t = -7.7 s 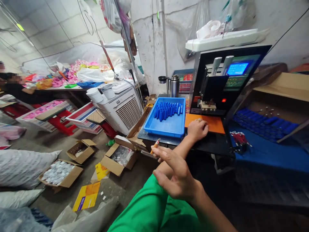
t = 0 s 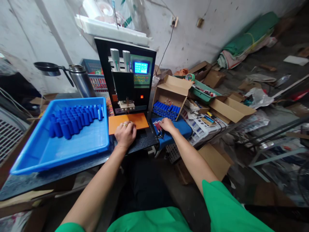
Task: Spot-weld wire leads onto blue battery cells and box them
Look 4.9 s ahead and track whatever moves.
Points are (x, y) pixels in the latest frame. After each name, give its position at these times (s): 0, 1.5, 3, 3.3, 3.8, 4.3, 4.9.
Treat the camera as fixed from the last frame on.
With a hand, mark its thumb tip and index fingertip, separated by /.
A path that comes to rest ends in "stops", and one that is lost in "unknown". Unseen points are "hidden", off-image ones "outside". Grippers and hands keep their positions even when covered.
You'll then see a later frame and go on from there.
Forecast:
thin wire lead with metal tabs: hidden hidden hidden (161, 127) (162, 134) (149, 141) (136, 147)
left hand: (134, 126)/(135, 125) (135, 131)/(136, 129) (160, 130)/(166, 125) (160, 128)/(166, 122) (160, 131)/(160, 130) (151, 142)/(151, 141) (135, 149)/(135, 152)
right hand: (161, 124)/(161, 126) (169, 108)/(170, 109) (187, 124)/(187, 127) (185, 124)/(186, 127) (170, 128)/(171, 129) (151, 135)/(151, 136) (137, 147)/(138, 148)

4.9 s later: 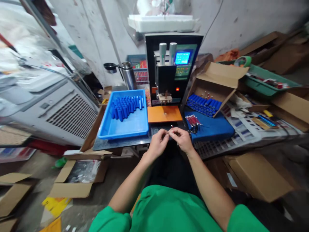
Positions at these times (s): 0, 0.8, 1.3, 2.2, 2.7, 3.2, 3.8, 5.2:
thin wire lead with metal tabs: (168, 133) (173, 137) (178, 126) (166, 105) (166, 105) (165, 105) (165, 106) (171, 105)
blue battery cell: hidden (114, 115) (130, 109) (160, 109) (160, 110) (159, 110) (159, 111) (163, 108)
left hand: (168, 134)/(168, 136) (119, 116)/(116, 117) (137, 109)/(135, 108) (165, 110)/(164, 109) (164, 111)/(163, 107) (164, 111)/(163, 106) (164, 111)/(163, 107) (161, 115)/(161, 108)
right hand: (170, 133)/(170, 134) (171, 132)/(171, 134) (178, 123)/(177, 126) (166, 103)/(165, 106) (166, 104)/(165, 106) (164, 104)/(164, 105) (165, 104)/(164, 106) (172, 100)/(169, 108)

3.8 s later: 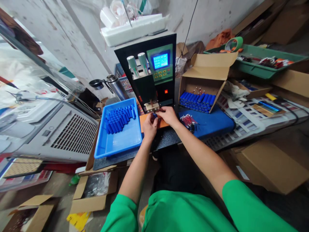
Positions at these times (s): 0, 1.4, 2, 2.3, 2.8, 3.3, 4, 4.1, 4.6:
thin wire lead with metal tabs: (157, 113) (162, 111) (162, 112) (161, 112) (160, 117) (164, 113) (163, 112) (164, 112) (161, 112)
left hand: (157, 118)/(156, 113) (155, 123)/(153, 115) (156, 122)/(156, 123) (157, 115)/(156, 118) (159, 118)/(159, 119) (162, 122)/(160, 115) stops
right hand: (156, 112)/(156, 114) (162, 107)/(161, 115) (162, 107)/(162, 112) (161, 108)/(163, 114) (159, 115)/(162, 117) (162, 110)/(165, 113) (161, 109)/(164, 113) (161, 109)/(165, 113) (159, 109)/(162, 112)

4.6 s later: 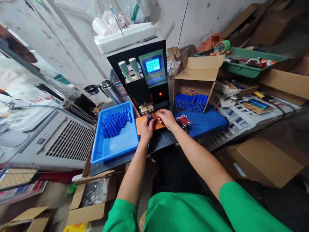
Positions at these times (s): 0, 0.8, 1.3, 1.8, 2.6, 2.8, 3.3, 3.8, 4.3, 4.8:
thin wire lead with metal tabs: (156, 115) (153, 115) (152, 115) (152, 116) (152, 115) (152, 115) (152, 116) (152, 118) (184, 94) hidden
blue battery cell: (150, 119) (150, 119) (150, 120) (149, 120) (149, 120) (150, 120) (150, 120) (152, 119) (184, 98) (187, 97)
right hand: (154, 112)/(157, 114) (151, 113)/(153, 116) (149, 113)/(153, 116) (150, 114)/(153, 116) (149, 113)/(153, 116) (149, 113)/(153, 116) (152, 115)/(154, 119) (151, 116)/(152, 119) (181, 97)/(181, 94) (189, 98)/(188, 98)

